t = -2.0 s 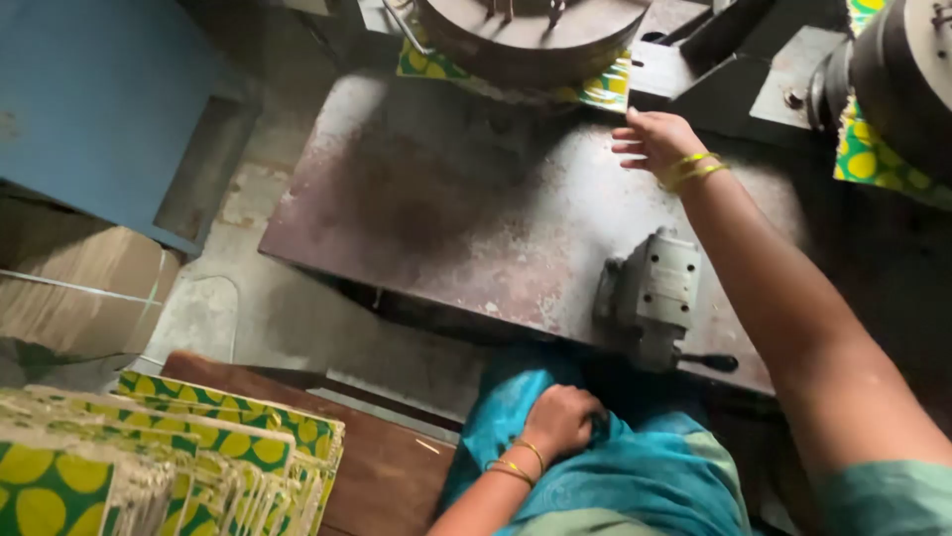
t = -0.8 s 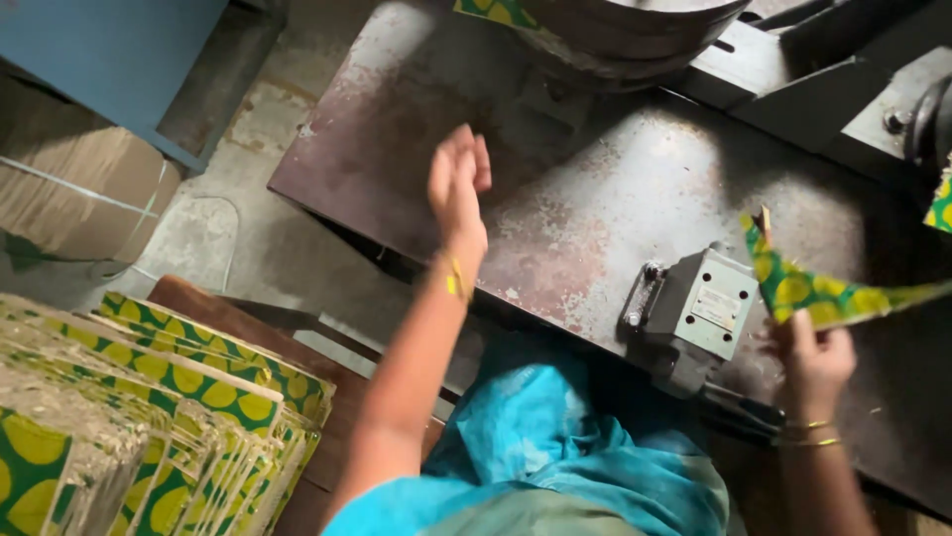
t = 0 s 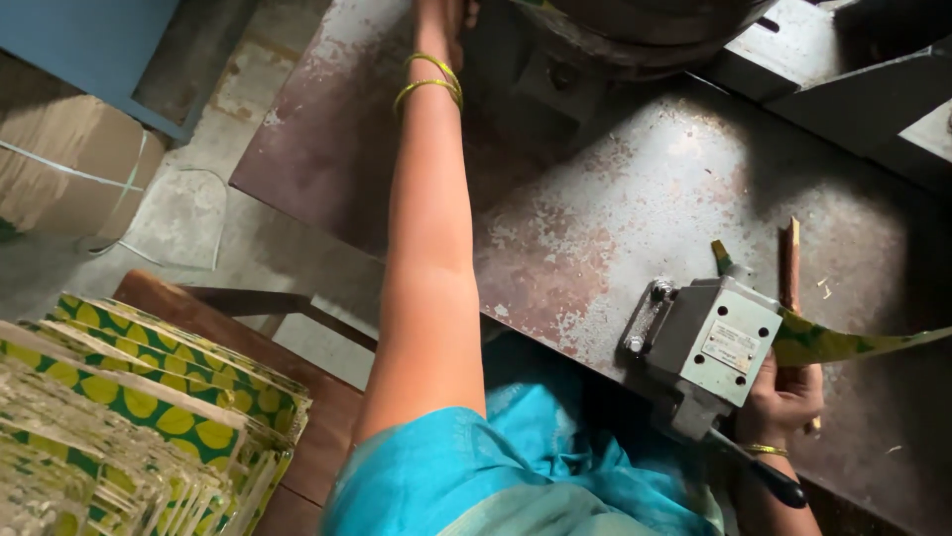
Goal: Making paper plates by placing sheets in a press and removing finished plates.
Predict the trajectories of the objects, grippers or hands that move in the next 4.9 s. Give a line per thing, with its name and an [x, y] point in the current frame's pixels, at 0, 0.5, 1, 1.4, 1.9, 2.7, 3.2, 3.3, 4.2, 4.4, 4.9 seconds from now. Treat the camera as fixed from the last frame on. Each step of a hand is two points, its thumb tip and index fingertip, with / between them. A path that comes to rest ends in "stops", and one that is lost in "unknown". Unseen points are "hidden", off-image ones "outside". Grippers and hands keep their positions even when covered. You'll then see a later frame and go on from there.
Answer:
green and yellow paper offcut: [811, 339] [817, 346] outside outside outside hidden hidden hidden hidden hidden hidden
green and yellow paper offcut: [387, 97] [392, 129] outside outside outside hidden hidden hidden hidden hidden hidden
long green and yellow paper offcut: hidden hidden hidden hidden hidden [927, 265] outside outside hidden hidden hidden
left hand: outside [373, 88]/[400, 101] [494, 421]/[498, 410] outside outside [540, 296]/[535, 266] [546, 292]/[538, 262] [546, 291]/[539, 262] [531, 281]/[526, 255] [537, 277]/[531, 252] [529, 290]/[520, 261]
right hand: [769, 346]/[776, 343] [773, 351]/[781, 348] outside/[939, 458] outside outside outside outside outside outside outside [761, 487]/[775, 479]

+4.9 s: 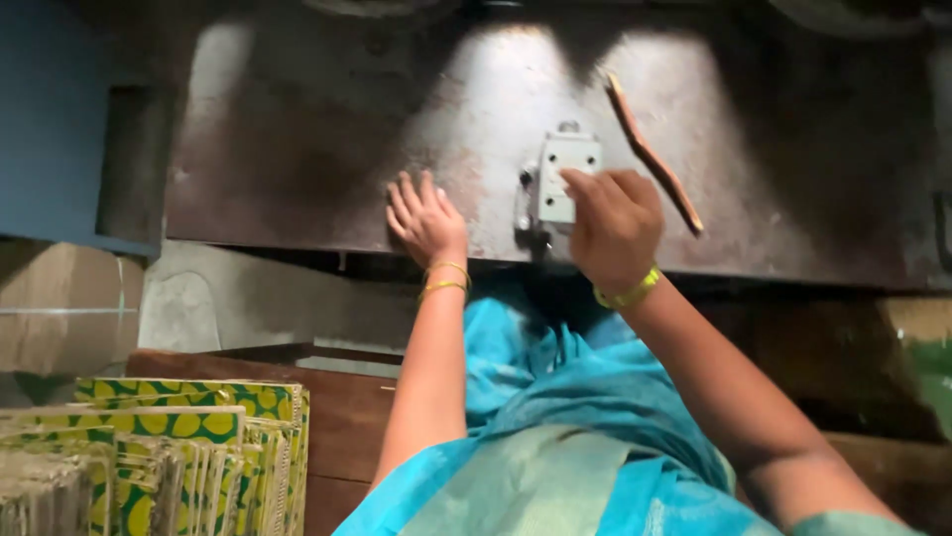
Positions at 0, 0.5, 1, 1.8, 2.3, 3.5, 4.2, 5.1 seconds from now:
leaf-patterned paper plate: hidden hidden hidden hidden hidden outside [305, 27] [339, 178]
left hand: [438, 188]/[422, 169] [440, 188]/[423, 167] [397, 271]/[367, 256] [373, 341]/[367, 332] [391, 325]/[389, 330] [404, 329]/[406, 334] [403, 330]/[407, 331] [390, 325]/[395, 333]
right hand: [573, 183]/[562, 162] [593, 136]/[570, 125] [599, 135]/[575, 129] [587, 130]/[562, 118] [592, 131]/[569, 121] outside [353, 96]/[341, 79] [422, 243]/[385, 218]

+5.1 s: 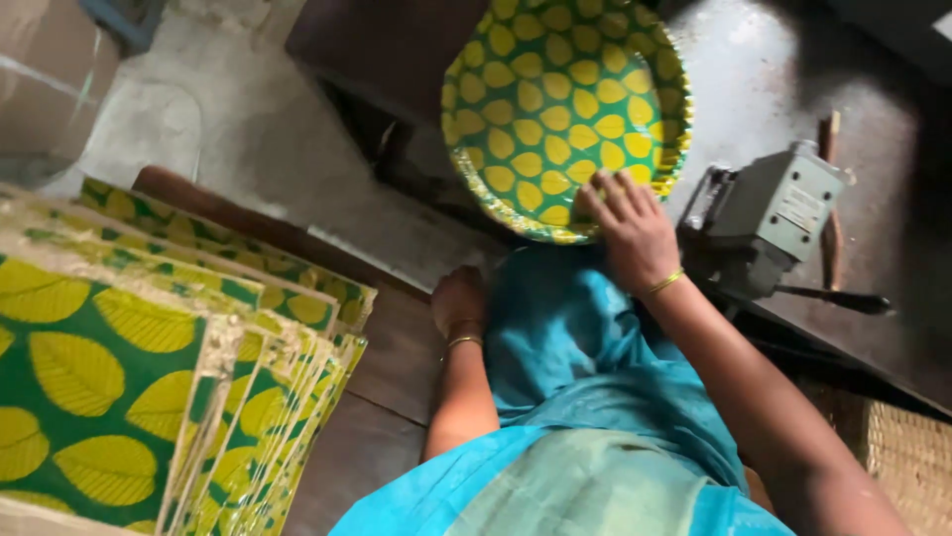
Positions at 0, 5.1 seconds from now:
leaf-patterned paper plate: [565, 112] [450, 51]
left hand: [471, 271]/[469, 280] [497, 304]/[469, 267]
right hand: [610, 224]/[592, 180] outside

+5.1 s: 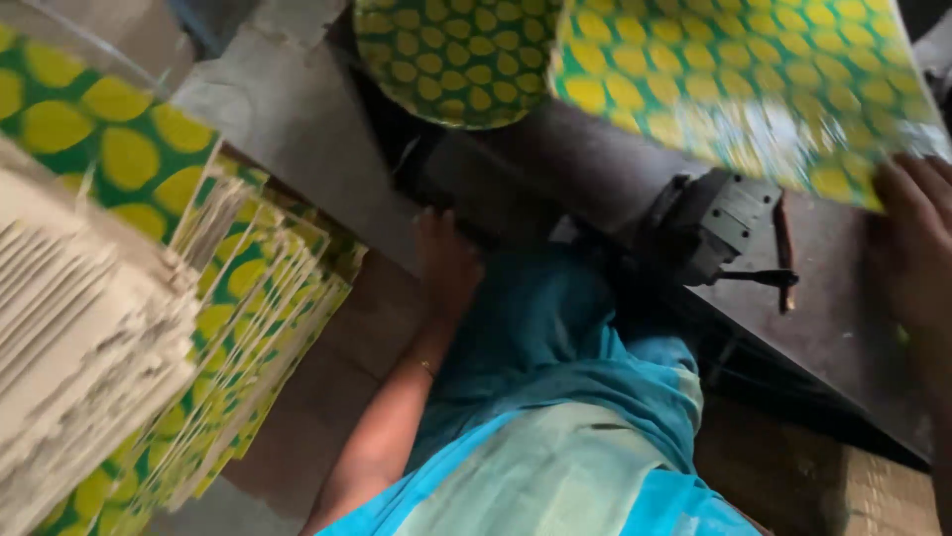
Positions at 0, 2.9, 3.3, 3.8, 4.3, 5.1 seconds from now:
black-handled valve lever: [762, 277] [802, 292] [728, 297] [712, 277] stops
left hand: [469, 252]/[448, 213] [423, 259]/[420, 250] stops
right hand: [883, 206]/[886, 174] [820, 235]/[790, 221] [736, 281]/[703, 266] [659, 306]/[641, 281] stops

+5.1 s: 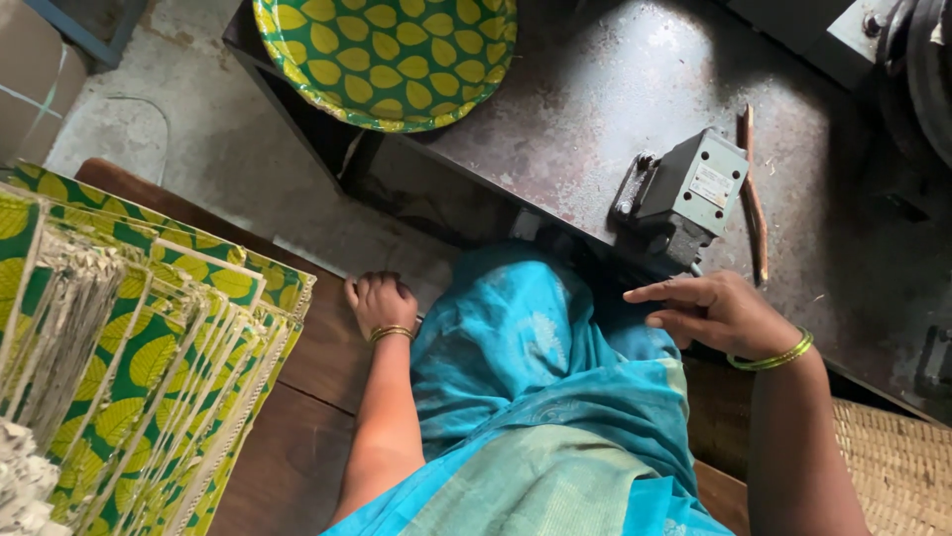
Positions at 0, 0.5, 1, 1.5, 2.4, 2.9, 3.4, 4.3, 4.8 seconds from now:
black-handled valve lever: [696, 272] [698, 269] [704, 277] hidden hidden [780, 299] stops
left hand: [397, 283]/[394, 277] [398, 282]/[396, 277] [402, 284]/[399, 280] [403, 277]/[396, 275] [556, 170]/[571, 158] [566, 168]/[579, 163] [576, 158]/[589, 156] stops
right hand: [651, 324]/[628, 298] [650, 325]/[628, 298] [655, 332]/[633, 304] [676, 301]/[658, 281] outside outside outside unknown

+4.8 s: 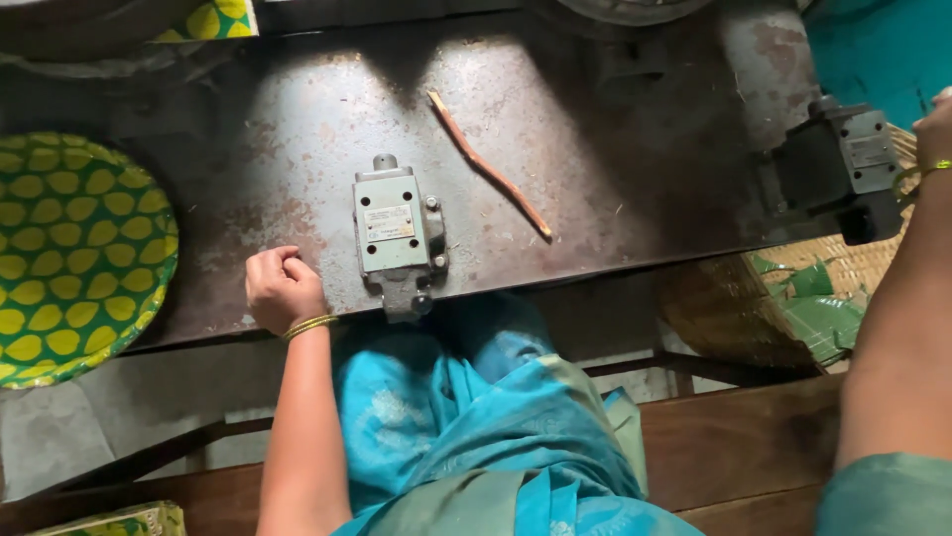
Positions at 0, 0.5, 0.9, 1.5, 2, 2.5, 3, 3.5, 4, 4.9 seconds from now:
leaf-patterned paper plate: [62, 256] [62, 256] [62, 256] [62, 256] [62, 256] [62, 256] [62, 256] [31, 320] [173, 264] [223, 242]
leaf-patterned paper plate: hidden hidden hidden hidden outside [565, 163] [578, 236] [257, 354] [222, 392] [275, 352]
left hand: [284, 261]/[292, 253] [286, 263]/[295, 257] [286, 270]/[295, 262] [289, 264]/[298, 255] [293, 263]/[302, 257] [290, 263]/[299, 256] [198, 330]/[159, 314] [33, 382]/[15, 367] [219, 387]/[214, 364] [165, 371]/[170, 370]

